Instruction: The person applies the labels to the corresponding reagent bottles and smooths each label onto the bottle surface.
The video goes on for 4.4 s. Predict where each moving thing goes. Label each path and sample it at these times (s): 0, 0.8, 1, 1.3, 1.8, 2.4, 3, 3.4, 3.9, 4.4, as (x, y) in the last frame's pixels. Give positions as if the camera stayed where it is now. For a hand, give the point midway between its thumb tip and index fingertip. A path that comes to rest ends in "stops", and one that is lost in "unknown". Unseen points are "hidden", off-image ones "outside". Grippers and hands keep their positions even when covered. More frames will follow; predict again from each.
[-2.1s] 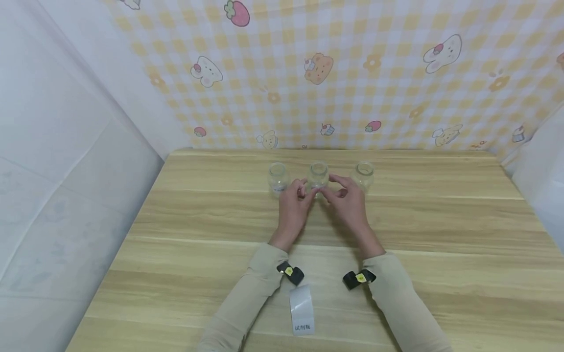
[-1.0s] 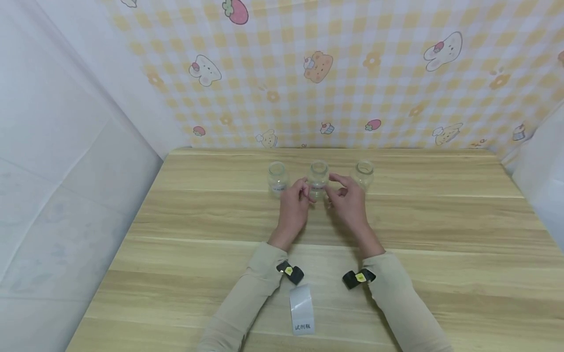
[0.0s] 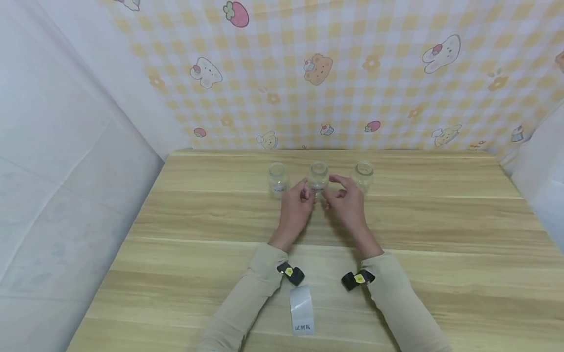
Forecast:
left hand: (309, 195) (309, 196) (308, 196) (307, 197) (304, 198) (304, 197) (306, 193) (304, 194) (300, 222) (299, 282)
right hand: (323, 184) (322, 184) (322, 183) (323, 183) (324, 183) (325, 183) (326, 182) (326, 183) (323, 219) (308, 297)

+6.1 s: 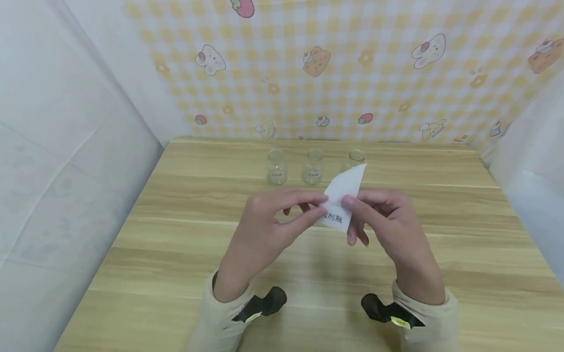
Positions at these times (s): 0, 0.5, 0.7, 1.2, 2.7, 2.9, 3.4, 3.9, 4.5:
small white printed label: (332, 217) (333, 214) (332, 215) (331, 215) (334, 208) (334, 206) (335, 206) (333, 207) (331, 204)
right hand: (341, 209) (341, 205) (341, 204) (341, 204) (344, 195) (345, 195) (345, 194) (341, 195) (341, 194)

